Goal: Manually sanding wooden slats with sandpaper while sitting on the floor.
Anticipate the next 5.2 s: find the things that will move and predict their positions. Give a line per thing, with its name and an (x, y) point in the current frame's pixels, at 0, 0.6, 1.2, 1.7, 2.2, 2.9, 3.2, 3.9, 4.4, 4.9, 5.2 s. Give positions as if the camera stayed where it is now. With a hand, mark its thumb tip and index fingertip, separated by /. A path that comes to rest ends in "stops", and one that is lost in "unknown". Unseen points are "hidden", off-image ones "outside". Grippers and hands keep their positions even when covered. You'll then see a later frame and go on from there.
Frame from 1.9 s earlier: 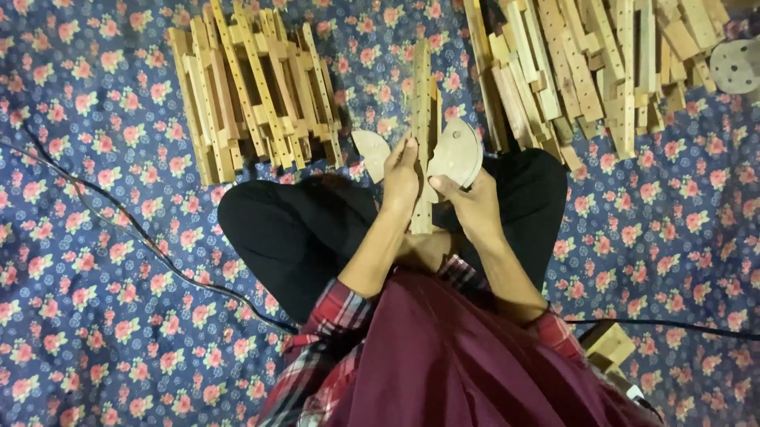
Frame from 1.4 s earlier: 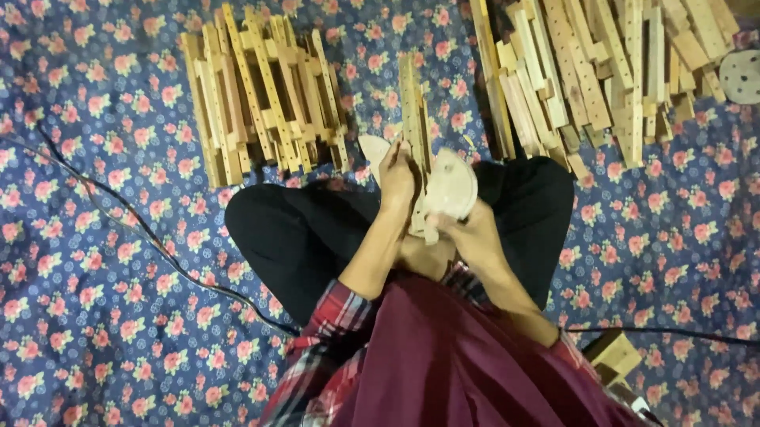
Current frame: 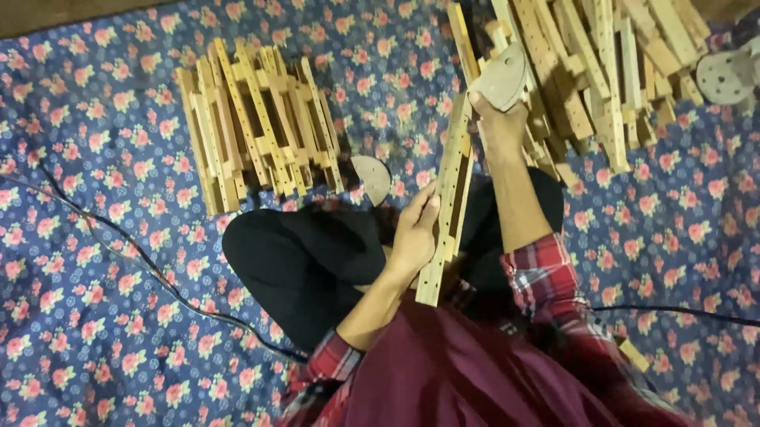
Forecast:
wooden slat assembly with drilled holes: (449, 199) (441, 199) (449, 198) (440, 189) (436, 171) (418, 159) (442, 197) (437, 192) (433, 180) (430, 181) (421, 177)
folded sandpaper disc: (501, 79) (521, 105) (503, 119) (468, 146) (461, 135) (434, 183) (480, 83) (477, 85) (511, 92) (462, 164) (458, 185)
left hand: (439, 200)/(441, 182) (427, 201)/(430, 183) (439, 201)/(441, 184) (428, 188)/(433, 173) (425, 169)/(429, 157) (407, 160)/(409, 150) (430, 196)/(431, 178) (421, 188)/(423, 172) (417, 186)/(417, 169) (431, 180)/(418, 167) (418, 179)/(407, 168)
right hand: (467, 98)/(490, 91) (507, 118)/(518, 115) (488, 131)/(496, 127) (448, 169)/(464, 155) (443, 155)/(455, 149) (417, 202)/(428, 198) (463, 96)/(475, 93) (457, 97)/(474, 97) (494, 95)/(514, 85) (445, 171)/(466, 167) (438, 190)/(462, 188)

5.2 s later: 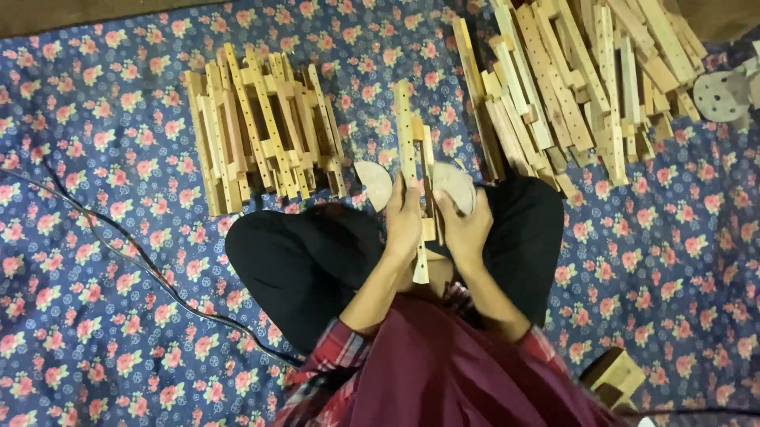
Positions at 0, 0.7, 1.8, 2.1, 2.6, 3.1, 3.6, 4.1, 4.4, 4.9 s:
wooden slat assembly with drilled holes: (416, 181) (429, 185) (416, 180) (418, 180) (413, 177) (418, 194) stops
folded sandpaper disc: (452, 189) (458, 128) (445, 189) (445, 141) (440, 158) (477, 122) (433, 145) (431, 180) (440, 137) (431, 152)
left hand: (413, 183)/(402, 172) (425, 187)/(415, 176) (415, 179)/(402, 171) (414, 177)/(401, 167) (412, 176)/(397, 165) (404, 188)/(416, 191) (399, 190)/(414, 199) (398, 191)/(415, 197) (401, 195)/(419, 210) (401, 190)/(418, 206)
right hand: (432, 194)/(457, 191) (442, 134)/(466, 128) (425, 193)/(453, 191) (431, 148)/(455, 148) (424, 170)/(450, 161) (458, 112)/(496, 114) (422, 156)/(435, 148) (410, 185)/(427, 180) (421, 142)/(447, 140) (417, 158)/(432, 157)

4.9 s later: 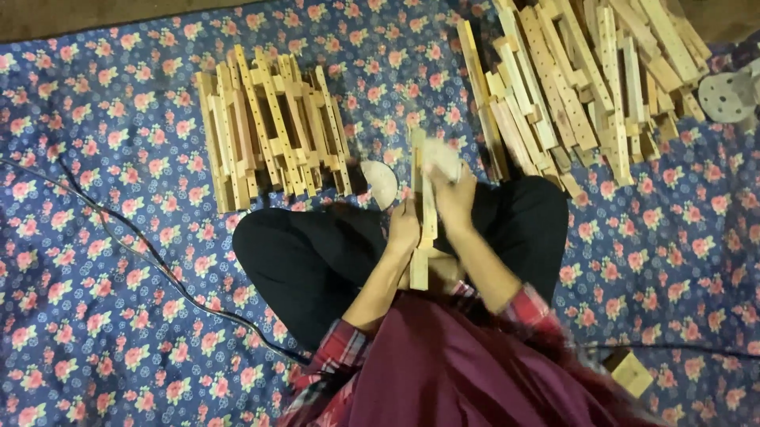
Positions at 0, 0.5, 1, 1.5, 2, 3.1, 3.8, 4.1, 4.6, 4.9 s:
wooden slat assembly with drilled holes: (423, 204) (433, 205) (479, 200) (425, 159) (429, 172) (434, 160) (434, 166) (429, 170) (427, 171) (433, 179)
folded sandpaper disc: (441, 159) (449, 170) (443, 212) (461, 177) (453, 182) (453, 171) (452, 174) (453, 172) (450, 174) (464, 142)
left hand: (410, 195)/(425, 211) (420, 198)/(420, 180) (439, 201)/(439, 176) (424, 175)/(419, 193) (423, 187)/(422, 197) (434, 189)/(415, 185) (434, 189)/(418, 193) (422, 187)/(420, 195) (420, 183)/(420, 193) (424, 191)/(425, 201)
right hand: (426, 164)/(441, 164) (438, 162)/(453, 164) (440, 190)/(436, 187) (449, 184)/(465, 178) (437, 186)/(457, 187) (437, 181)/(458, 166) (438, 181)/(457, 171) (444, 174)/(464, 172) (440, 176)/(460, 174) (457, 144)/(474, 147)

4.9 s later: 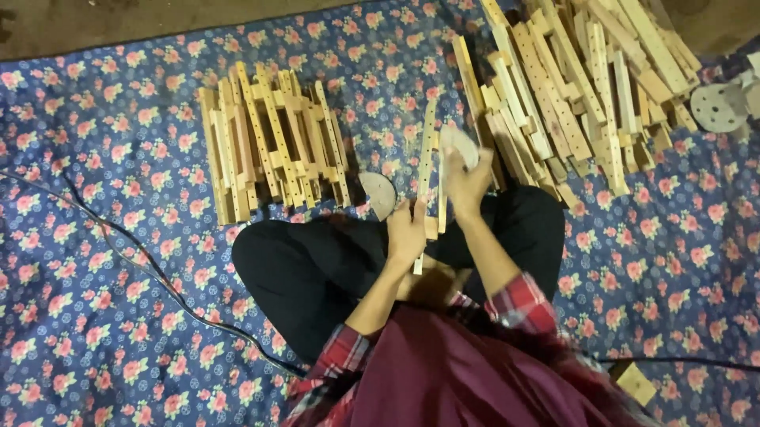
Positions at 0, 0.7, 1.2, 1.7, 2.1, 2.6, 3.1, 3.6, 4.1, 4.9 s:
wooden slat assembly with drilled holes: (429, 186) (448, 188) (434, 175) (427, 163) (449, 188) (458, 197) (452, 204) (449, 204) stops
folded sandpaper disc: (458, 149) (481, 143) (461, 162) (447, 180) (468, 169) (496, 135) (485, 139) (484, 134) (466, 148) (467, 167)
left hand: (421, 199)/(422, 208) (436, 227)/(428, 216) (425, 213)/(429, 214) (419, 209)/(416, 204) (446, 253)/(433, 220) (448, 268)/(441, 230) (446, 272)/(440, 233) (439, 272)/(429, 236) (438, 266)/(431, 231) (425, 268)/(422, 229)
right hand: (452, 151)/(468, 154) (476, 143)/(484, 156) (450, 162)/(469, 164) (432, 183)/(458, 178) (457, 175)/(476, 173) (482, 138)/(499, 142) (475, 137)/(489, 145) (472, 133)/(492, 135) (453, 149)/(475, 145) (449, 172)/(478, 170)

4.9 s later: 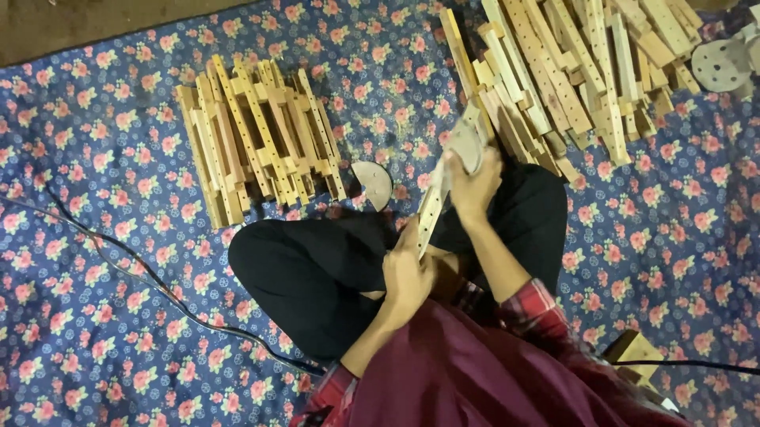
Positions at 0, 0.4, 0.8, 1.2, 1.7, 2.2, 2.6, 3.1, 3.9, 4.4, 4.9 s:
wooden slat assembly with drilled holes: (441, 190) (439, 191) (431, 179) (431, 180) (431, 169) (443, 180) (436, 180) (435, 191) (440, 197) (430, 192) (437, 199)
folded sandpaper disc: (464, 147) (472, 141) (440, 181) (442, 175) (453, 181) (478, 146) (481, 171) (450, 185) (478, 135) (460, 151) (462, 152)
left hand: (423, 256)/(419, 216) (422, 256)/(418, 217) (417, 248)/(413, 216) (421, 249)/(410, 221) (420, 243)/(414, 209) (431, 239)/(432, 220) (435, 226)/(424, 241) (436, 246)/(432, 245) (430, 228)/(432, 251) (406, 212)/(428, 236) (399, 207)/(427, 251)
right hand: (445, 153)/(476, 149) (450, 145)/(485, 138) (423, 196)/(444, 178) (416, 188)/(446, 166) (429, 186)/(452, 176) (470, 140)/(484, 143) (466, 174)/(482, 174) (438, 194)/(456, 185) (463, 143)/(481, 137) (445, 160)/(460, 153) (446, 161)/(480, 153)

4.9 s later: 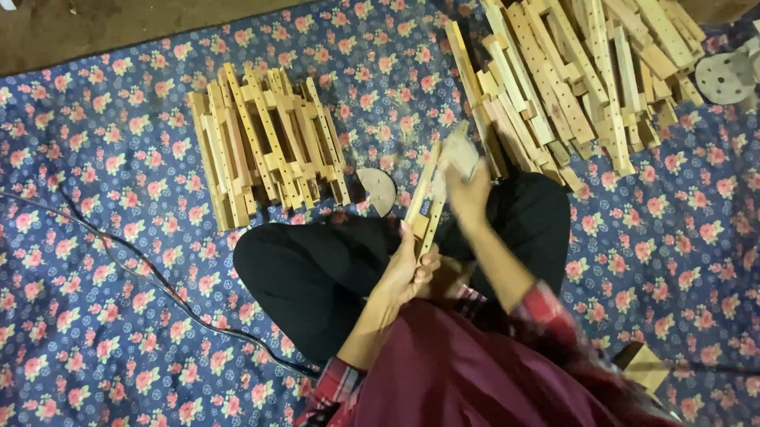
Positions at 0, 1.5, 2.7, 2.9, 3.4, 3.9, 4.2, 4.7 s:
folded sandpaper disc: (458, 157) (478, 147) (470, 115) (468, 125) (430, 195) (443, 169) (447, 174) (489, 118)
left hand: (395, 211)/(423, 253) (420, 220)/(437, 240) (421, 226)/(430, 224) (421, 228)/(428, 223) (411, 215)/(422, 220) (413, 216)/(424, 222) (412, 222)/(423, 224) (411, 232)/(414, 226)
right hand: (442, 166)/(476, 158) (465, 137)/(483, 145) (454, 120)/(478, 117) (456, 129)/(480, 119) (424, 207)/(446, 181) (432, 179)/(451, 176) (438, 182)/(453, 185) (475, 134)/(491, 124)

